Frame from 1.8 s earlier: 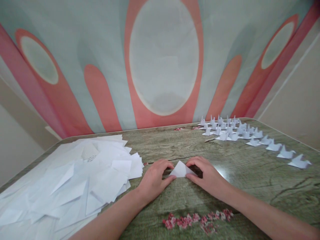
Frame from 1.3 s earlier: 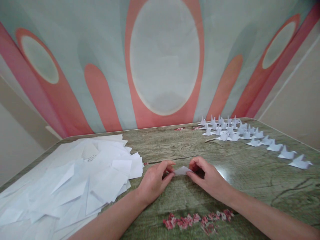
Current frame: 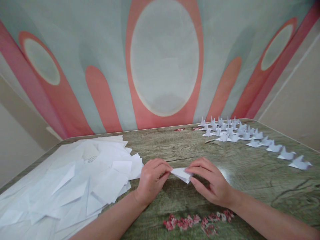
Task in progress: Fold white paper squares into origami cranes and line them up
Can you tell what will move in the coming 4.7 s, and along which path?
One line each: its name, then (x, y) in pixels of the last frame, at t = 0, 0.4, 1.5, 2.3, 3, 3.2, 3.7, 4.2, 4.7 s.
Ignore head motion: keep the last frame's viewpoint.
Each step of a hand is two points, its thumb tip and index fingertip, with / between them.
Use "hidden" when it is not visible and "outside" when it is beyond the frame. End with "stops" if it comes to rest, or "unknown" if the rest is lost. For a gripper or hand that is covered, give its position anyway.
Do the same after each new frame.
left hand: (170, 171)/(172, 173) (177, 179)/(179, 170) (178, 182)/(179, 181) (174, 171)/(175, 176) (199, 212)/(189, 177) (197, 211)/(189, 177) (197, 209)/(189, 177) (196, 208)/(187, 177) (196, 208)/(186, 178)
right hand: (194, 181)/(186, 173) (192, 173)/(187, 174) (195, 175)/(186, 177) (189, 169)/(191, 178) (188, 168)/(191, 175) (188, 167)/(191, 173) (191, 170)/(187, 168) (189, 175)/(185, 168) (189, 176)/(185, 168)

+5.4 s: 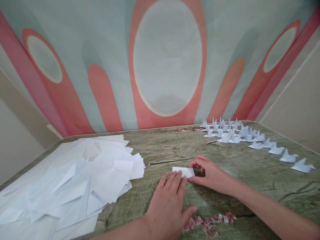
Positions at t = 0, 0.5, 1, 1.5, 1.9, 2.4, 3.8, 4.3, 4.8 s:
left hand: (198, 209)/(189, 179) (197, 210)/(187, 179) (192, 201)/(186, 178) (190, 196)/(186, 175) (187, 194)/(184, 175) (180, 184)/(182, 175) (184, 173)/(184, 167) stops
right hand: (192, 179)/(191, 171) (192, 179)/(191, 170) (192, 178)/(188, 171) (192, 179)/(189, 171) (192, 179)/(191, 171) (192, 179)/(190, 172) (193, 171)/(193, 175) stops

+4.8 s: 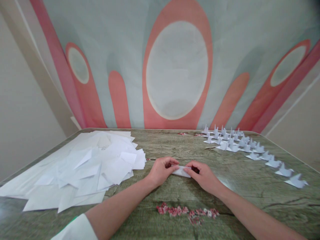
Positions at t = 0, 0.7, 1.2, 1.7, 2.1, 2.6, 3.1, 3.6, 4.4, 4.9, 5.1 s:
small folded white origami paper: (181, 171) (181, 172) (181, 173) (182, 172) (184, 173) (184, 171) (184, 171) (183, 169) (184, 169) (182, 166) (182, 165)
left hand: (179, 168)/(179, 166) (179, 168)/(178, 166) (180, 169)/(179, 167) (178, 170)/(180, 166) (182, 174)/(184, 171) (188, 184)/(186, 173) (188, 186)/(187, 173) (186, 186)/(183, 176) (185, 184)/(183, 171) (186, 186)/(181, 170) (186, 187)/(180, 169)
right hand: (186, 169)/(185, 173) (186, 169)/(185, 173) (186, 170)/(183, 172) (186, 168)/(185, 172) (186, 168)/(185, 171) (186, 167)/(185, 170) (186, 166)/(186, 169) (187, 166)/(186, 169) (187, 165)/(185, 166) (186, 176)/(182, 172) (186, 177)/(182, 172)

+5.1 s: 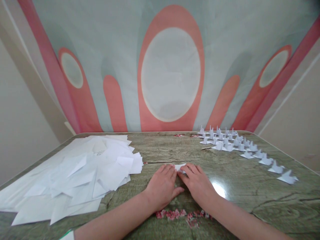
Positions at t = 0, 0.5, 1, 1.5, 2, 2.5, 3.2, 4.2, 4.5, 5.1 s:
small folded white origami paper: (179, 167) (181, 170) (180, 169) (179, 170) (179, 170) (179, 171) (179, 173) (181, 176) (177, 173) (178, 170)
left hand: (184, 189)/(177, 172) (184, 190)/(178, 172) (184, 190)/(181, 174) (182, 189)/(177, 175) (175, 178)/(174, 176) (175, 177)/(177, 166) (175, 176)/(179, 167) (176, 180)/(179, 182) (169, 175)/(177, 176) (173, 177)/(175, 178)
right hand: (183, 179)/(179, 174) (192, 178)/(189, 180) (190, 170)/(185, 168) (186, 171)/(183, 165) (185, 172)/(186, 166) (184, 174)/(186, 168) (185, 171)/(181, 171) (185, 169)/(187, 178) (187, 172)/(184, 175) (188, 172)/(182, 175)

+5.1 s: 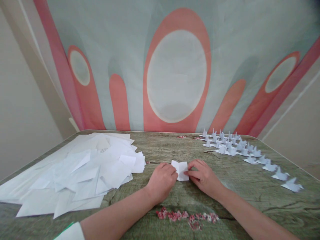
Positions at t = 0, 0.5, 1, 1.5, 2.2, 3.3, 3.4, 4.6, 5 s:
left hand: (175, 178)/(178, 179) (177, 175)/(178, 175) (175, 168)/(176, 169) (175, 177)/(179, 162) (177, 173)/(175, 173) (178, 183)/(179, 169) (176, 179)/(179, 169) (186, 195)/(183, 173) (186, 195)/(182, 173)
right hand: (191, 174)/(184, 176) (188, 177)/(185, 177) (189, 170)/(191, 176) (188, 171)/(190, 176) (187, 170)/(191, 177) (185, 167)/(189, 173) (185, 167)/(189, 173) (184, 166)/(183, 164) (186, 165)/(184, 169)

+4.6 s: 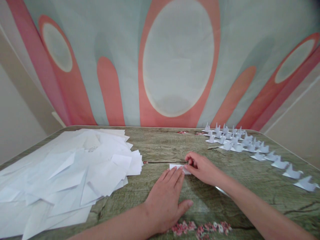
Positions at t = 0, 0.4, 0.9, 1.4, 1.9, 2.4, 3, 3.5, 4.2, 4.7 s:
right hand: (187, 166)/(186, 164) (189, 165)/(188, 169) (189, 167)/(189, 169) (190, 166)/(189, 169) (188, 170)/(183, 168) (194, 174)/(186, 176) (187, 178)/(182, 178) (195, 179)/(194, 183) (192, 180)/(189, 181) (192, 179)/(188, 179)

